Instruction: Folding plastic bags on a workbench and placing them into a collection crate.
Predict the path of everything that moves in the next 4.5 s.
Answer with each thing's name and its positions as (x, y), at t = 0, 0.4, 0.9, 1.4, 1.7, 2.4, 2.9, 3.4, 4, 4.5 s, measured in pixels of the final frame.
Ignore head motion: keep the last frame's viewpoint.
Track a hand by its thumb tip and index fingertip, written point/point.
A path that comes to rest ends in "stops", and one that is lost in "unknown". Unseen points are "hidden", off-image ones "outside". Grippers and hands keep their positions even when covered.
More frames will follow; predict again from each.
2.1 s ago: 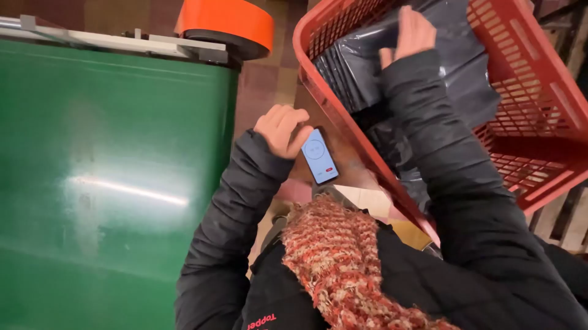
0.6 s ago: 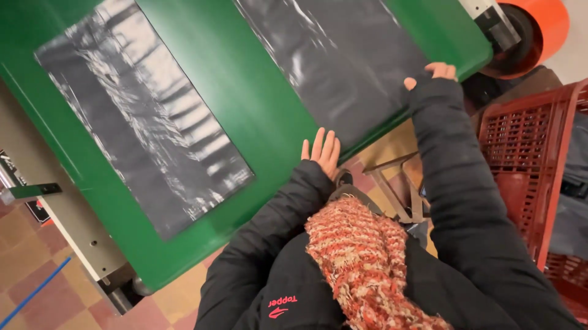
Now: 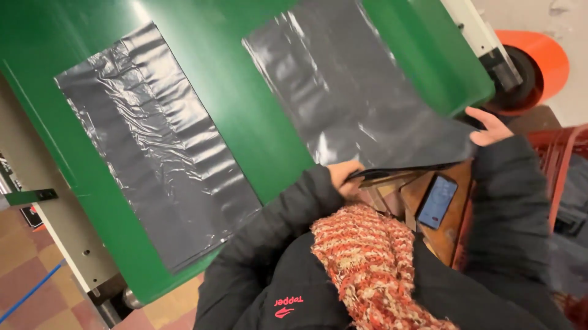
dark gray plastic bag: (347, 92) (382, 69) (384, 72) (378, 70) (400, 62) (384, 95) (399, 118) stops
dark gray plastic bag: (158, 147) (158, 147) (158, 147) (158, 147) (158, 147) (158, 147) (158, 147) (206, 131) (223, 130) (249, 105)
left hand: (360, 183)/(362, 176) (316, 54)/(310, 49) (314, 47)/(299, 40) (288, 72)/(329, 62) (327, 76)/(322, 68) (347, 97)/(351, 112) (350, 128)/(334, 116) (270, 215)/(252, 193) (214, 236)/(210, 228) (170, 81)/(163, 78)
right hand: (468, 127)/(472, 105) outside/(414, 5) (391, 25)/outside (427, 54)/(424, 50) (444, 80)/(436, 74) (388, 127)/(379, 122) (432, 116)/(437, 109) (295, 191)/(274, 165) (303, 191)/(301, 186) (274, 64)/(274, 50)

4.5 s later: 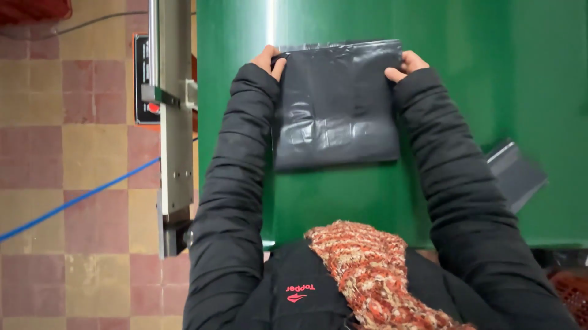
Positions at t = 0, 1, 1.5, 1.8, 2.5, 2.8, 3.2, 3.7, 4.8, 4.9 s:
dark gray plastic bag: (337, 105) (313, 108) (328, 129) (356, 162) (479, 128) (520, 91) (513, 95) outside outside outside
left hand: (284, 62)/(277, 57) (230, 96)/(269, 91) (289, 164)/(288, 159) (332, 153)/(331, 158) (418, 121)/(409, 115) (457, 75)/(444, 73) (458, 89)/(440, 78) outside (551, 181)/(544, 174) (548, 181)/(536, 179)
right hand: (385, 73)/(387, 60) (361, 122)/(351, 112) (323, 167)/(310, 138) (347, 192)/(334, 188) (449, 133)/(482, 119) (509, 96)/(544, 81) (489, 99)/(515, 81) outside outside outside

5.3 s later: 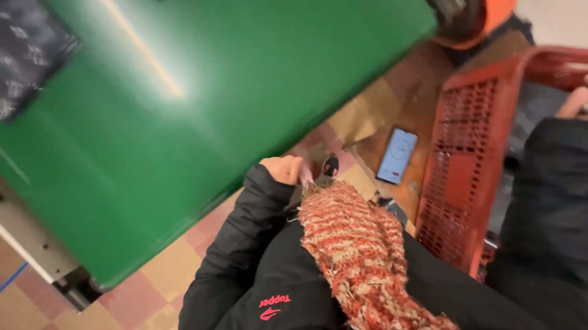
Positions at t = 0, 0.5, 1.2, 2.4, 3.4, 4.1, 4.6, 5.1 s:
dark gray plastic bag: hidden (229, 8) outside outside (287, 12) (293, 38) (48, 119) (48, 119)
dark gray plastic bag: (28, 50) (28, 50) (28, 50) (28, 50) (28, 50) (28, 50) (28, 50) outside
left hand: (300, 160)/(295, 169) (305, 154)/(303, 140) (296, 119)/(299, 112) outside (271, 95)/(268, 81) (274, 49)/(276, 48) (287, 86)/(270, 62) (184, 177)/(163, 156)
right hand: (574, 86)/(577, 75) (380, 50)/(404, 27) (450, 73)/(444, 72) outside (311, 79)/(296, 61) (335, 74)/(330, 62) (363, 82)/(373, 68) (200, 159)/(185, 130)

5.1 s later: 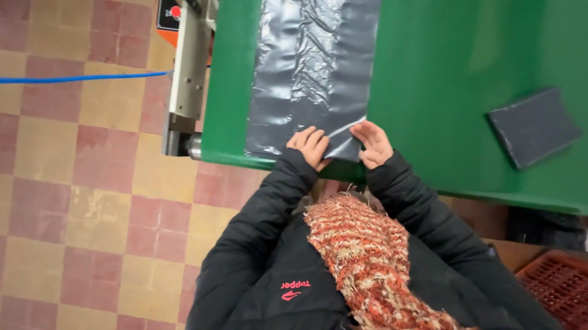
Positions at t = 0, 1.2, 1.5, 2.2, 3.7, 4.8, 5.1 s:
dark gray plastic bag: (312, 69) (356, 116) (355, 104) (340, 114) (416, 108) (544, 142) outside
left hand: (332, 162)/(326, 136) (315, 48)/(308, 45) (338, 67)/(330, 45) (274, 81)/(294, 82) (415, 88)/(407, 80) outside (537, 136)/(552, 120)
right hand: (361, 154)/(363, 122) (411, 72)/(429, 54) (393, 60)/(407, 42) (377, 129)/(374, 122) (446, 111)/(476, 98) outside unknown

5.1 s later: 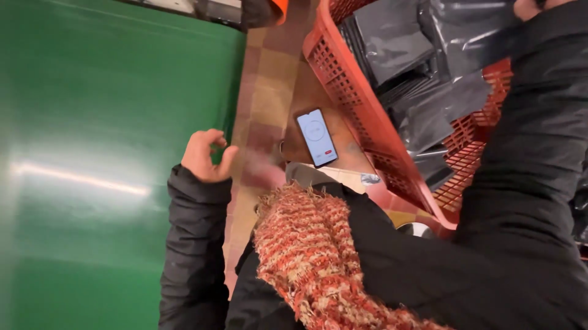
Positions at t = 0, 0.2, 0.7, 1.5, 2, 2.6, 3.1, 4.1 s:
dark gray plastic bag: (381, 46) (448, 12) outside hidden hidden hidden hidden hidden
dark gray plastic bag: hidden hidden (31, 158) (31, 158) (84, 185) (35, 206) (89, 101) (93, 140)
left hand: (237, 146)/(222, 134) (234, 149)/(221, 139) (228, 168)/(216, 160) (230, 178)/(204, 166) (242, 177)/(204, 164) (101, 167)/(100, 159) (57, 88)/(31, 92) (168, 170)/(143, 159)

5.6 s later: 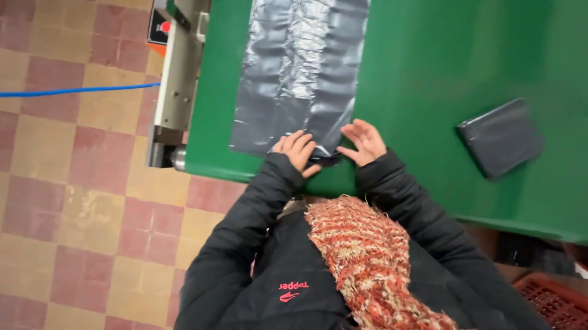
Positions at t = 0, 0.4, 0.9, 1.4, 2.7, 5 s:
dark gray plastic bag: (299, 69) (272, 97) (310, 103) (325, 103) (321, 107) hidden
left hand: (317, 168)/(313, 142) (288, 167)/(284, 157) (257, 106)/(257, 99) (284, 43)/(276, 37) (283, 139)/(286, 135) (553, 201)/(574, 187)
right hand: (363, 142)/(356, 122) (310, 155)/(305, 139) (368, 141)/(371, 124) (362, 55)/(376, 29) (302, 142)/(296, 123) unknown

